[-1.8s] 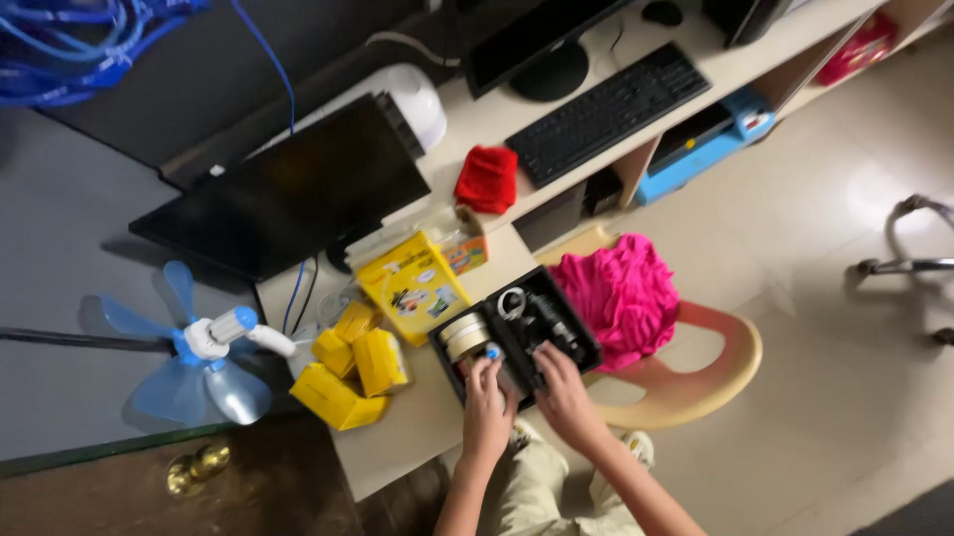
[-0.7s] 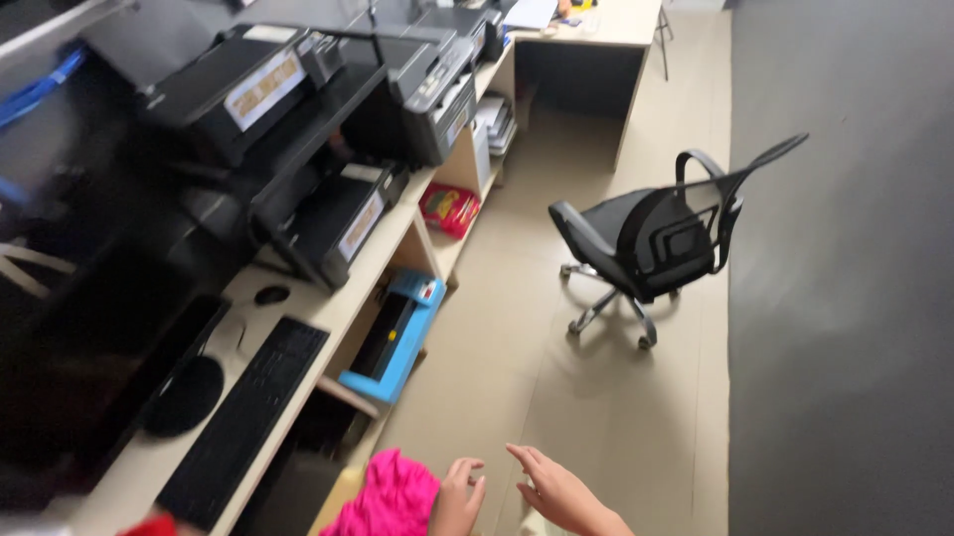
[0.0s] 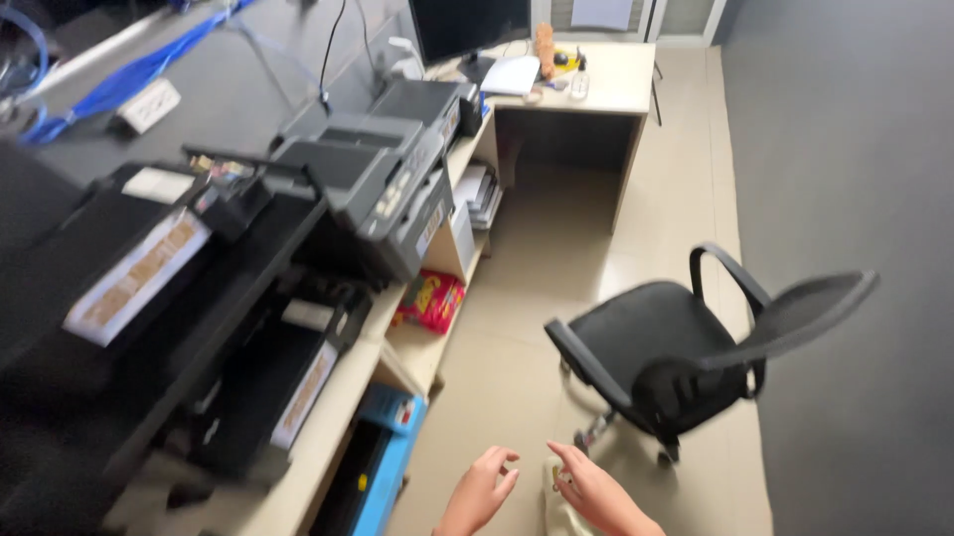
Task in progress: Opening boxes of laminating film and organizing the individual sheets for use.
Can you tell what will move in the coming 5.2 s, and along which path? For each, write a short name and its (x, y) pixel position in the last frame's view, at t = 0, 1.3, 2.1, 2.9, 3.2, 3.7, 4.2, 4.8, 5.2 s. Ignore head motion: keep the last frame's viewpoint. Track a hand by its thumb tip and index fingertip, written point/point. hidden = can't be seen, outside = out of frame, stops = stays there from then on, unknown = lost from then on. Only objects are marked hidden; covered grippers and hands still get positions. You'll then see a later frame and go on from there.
blue-handled scissors: (553, 83) (553, 83) (553, 83) (513, 119) (510, 119) (523, 68) (535, 125) (530, 132) (524, 116)
thin masking tape roll: (532, 97) (532, 97) (532, 97) (532, 97) (532, 97) (532, 97) (494, 137) (512, 159) (512, 155)
clear spray bottle with black trigger: (578, 80) (578, 80) (578, 80) (552, 89) (549, 83) (557, 127) stops
left hand: (516, 473)/(514, 459) (484, 219)/(485, 217) (522, 143)/(522, 143) (520, 167)/(531, 153) (520, 164)/(531, 151) (533, 121)/(526, 101) (518, 158)/(511, 145) (525, 173)/(516, 165) (514, 160)/(518, 165)
right hand: (558, 486)/(549, 444) (514, 228)/(519, 212) (555, 134)/(562, 117) (557, 122)/(559, 118) (549, 112)/(553, 92) (537, 120)/(538, 118) (534, 164)/(537, 159) (532, 172)/(534, 162) (530, 160)/(527, 150)

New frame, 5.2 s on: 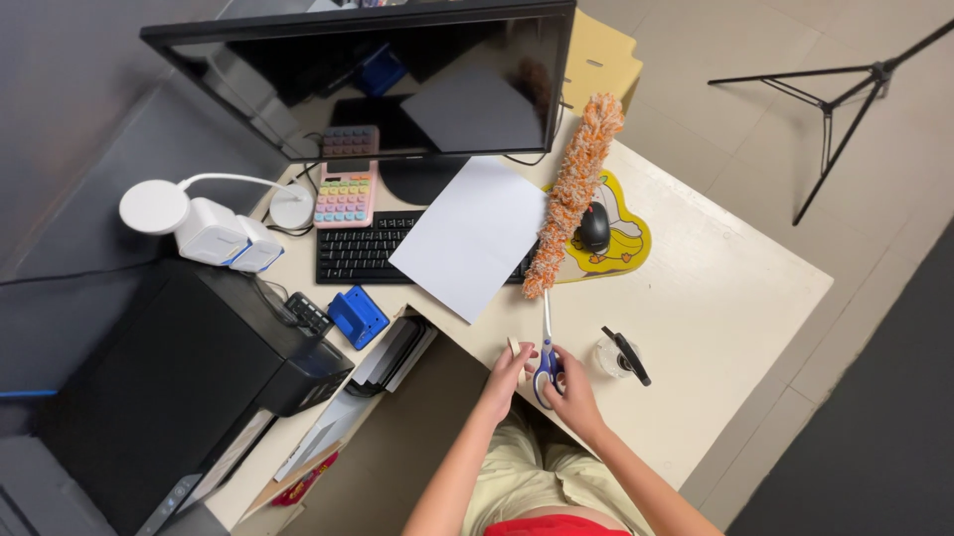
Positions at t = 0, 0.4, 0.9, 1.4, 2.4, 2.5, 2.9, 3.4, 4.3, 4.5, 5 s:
blue-handled scissors: (547, 357) (470, 381) (374, 415) (308, 438) outside outside outside outside outside outside outside
thin masking tape roll: (517, 357) (473, 380) (385, 378) (325, 398) outside outside outside outside outside outside outside
left hand: (526, 348)/(533, 346) (470, 356)/(479, 356) (388, 384)/(398, 394) (325, 403)/(338, 405) outside outside outside outside outside outside outside
right hand: (544, 381)/(555, 346) (489, 396)/(480, 367) (396, 342)/(394, 322) (368, 349)/(361, 329) outside outside outside outside outside outside outside

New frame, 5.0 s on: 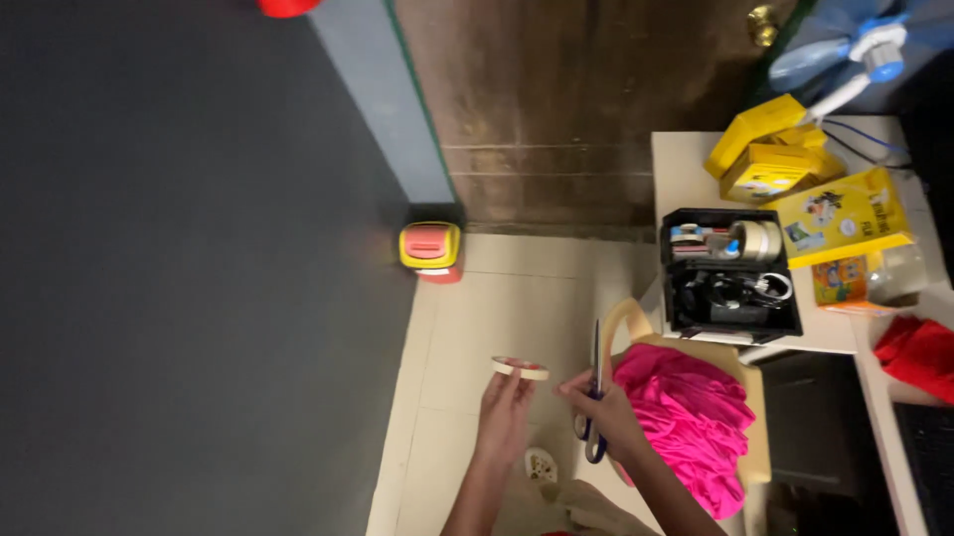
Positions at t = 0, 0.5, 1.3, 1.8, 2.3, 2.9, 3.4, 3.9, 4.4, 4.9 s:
blue-handled scissors: (595, 398) (551, 463) (548, 479) (560, 503) (558, 493) (532, 489) (514, 496) (543, 492) (581, 486) (581, 486)
thin masking tape roll: (520, 368) (479, 412) (574, 405) (580, 448) (576, 446) (575, 461) (582, 458) (588, 456) (595, 455) (602, 453)
medium yellow laminating film box: (750, 131) (750, 131) (750, 131) (750, 131) (750, 131) (750, 131) (750, 131) (750, 131) (837, 100) (706, 173)
small yellow laminating film box: (771, 171) (771, 171) (771, 171) (771, 171) (771, 171) (771, 171) (771, 171) (771, 171) (771, 171) (734, 184)
left hand: (514, 374)/(521, 365) (469, 411)/(480, 408) (565, 423)/(571, 428) (579, 450)/(582, 449) (563, 458)/(582, 472) (548, 462)/(602, 474) (540, 461)/(591, 474) (546, 459)/(590, 474) (603, 368)/(638, 345) (574, 335)/(607, 303)
right hand: (565, 390)/(564, 393) (532, 449)/(523, 445) (511, 492)/(518, 511) (536, 501)/(537, 507) (531, 486)/(535, 490) (517, 495)/(538, 504) (538, 509)/(547, 510) (547, 493)/(571, 490) (546, 426)/(592, 427) (570, 372)/(629, 361)

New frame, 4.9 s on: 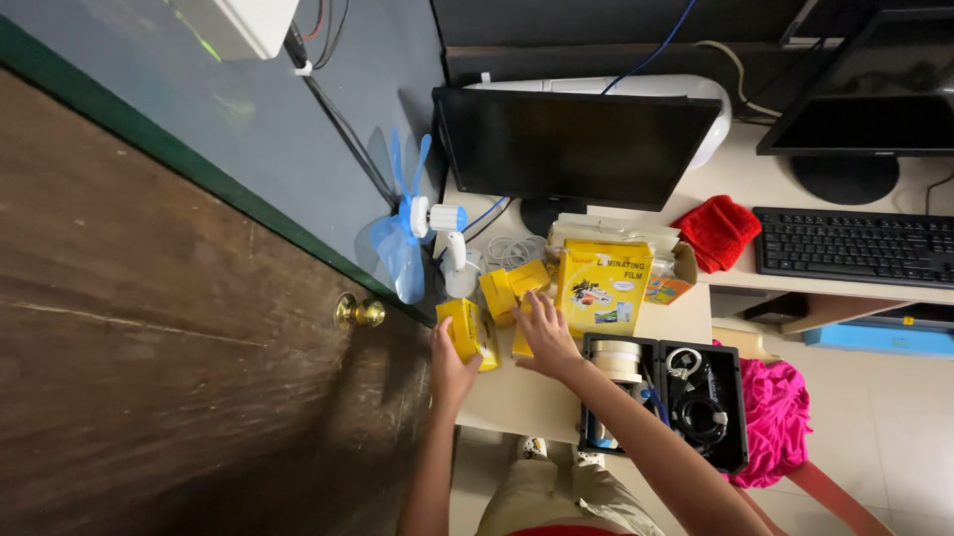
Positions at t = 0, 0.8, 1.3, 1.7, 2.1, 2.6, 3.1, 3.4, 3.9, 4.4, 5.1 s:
medium yellow laminating film box: (467, 333) (488, 326) (511, 339) (504, 331) (501, 328) (493, 344) (486, 353) (488, 355) (482, 354) (493, 372) (474, 381)
small yellow laminating film box: (526, 333) (541, 345) (540, 356) (543, 348) (563, 352) (539, 363) (556, 374) (550, 371) (550, 371) hidden hidden
left hand: (479, 354)/(446, 317) (497, 361)/(485, 309) (513, 376)/(509, 321) (505, 366)/(489, 308) (491, 359)/(496, 306) (482, 351)/(464, 322) (466, 339)/(464, 330) (465, 340)/(459, 331) (460, 338)/(465, 335) (466, 348)/(463, 334) (570, 313)/(555, 292)
right hand: (519, 364)/(514, 306) (540, 378)/(528, 328) (524, 386)/(535, 332) (536, 382)/(532, 329) (566, 386)/(546, 335) (536, 390)/(538, 337) (502, 392)/(506, 342) (503, 392)/(510, 335) (480, 389)/(476, 343) (490, 369)/(495, 328) (621, 334)/(637, 309)

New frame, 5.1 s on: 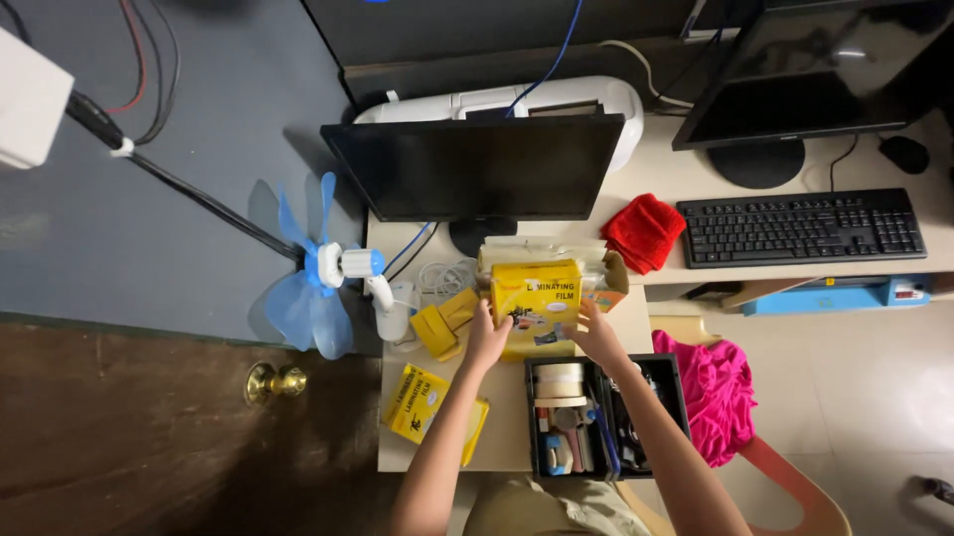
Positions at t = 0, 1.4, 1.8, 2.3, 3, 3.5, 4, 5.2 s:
large yellow laminating film box: (537, 307) (437, 418) (447, 424) (346, 416) stops
left hand: (510, 317)/(492, 297) (424, 412)/(426, 413) (433, 420)/(443, 422) (471, 384)/(466, 381) (496, 333)/(490, 304) (489, 333)/(487, 293) (491, 321)/(486, 275) (512, 339)/(503, 292)
right hand: (563, 329)/(576, 299) (480, 386)/(477, 344) (482, 372)/(483, 348) (497, 367)/(496, 351) (534, 319)/(530, 279) (535, 324)/(521, 287) (529, 338)/(516, 293) (536, 283)/(529, 261)

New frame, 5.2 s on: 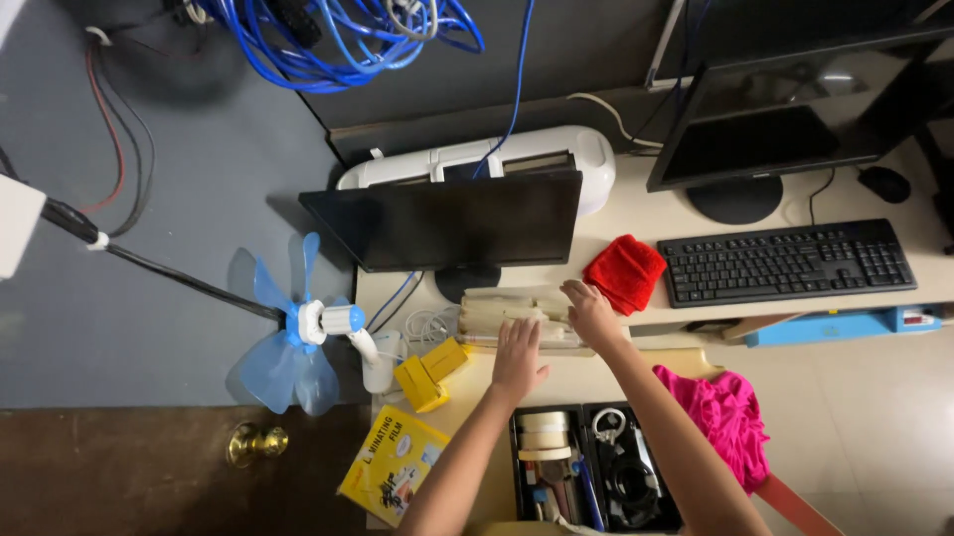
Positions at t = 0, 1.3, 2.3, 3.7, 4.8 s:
small open yellow film box: (444, 359) (444, 359) (444, 359) (453, 356) (466, 358)
stack of small white laminating sheets: (555, 310) (553, 299) (500, 373) (533, 365) (546, 357)
left hand: (550, 368)/(538, 321) (545, 344)/(526, 310) (510, 395)/(485, 334) (471, 370)/(449, 345) (492, 360)/(464, 340)
right hand: (571, 310)/(562, 288) (583, 296)/(585, 288) (534, 370)/(516, 363) (549, 365)/(542, 358) (563, 356)/(554, 339)

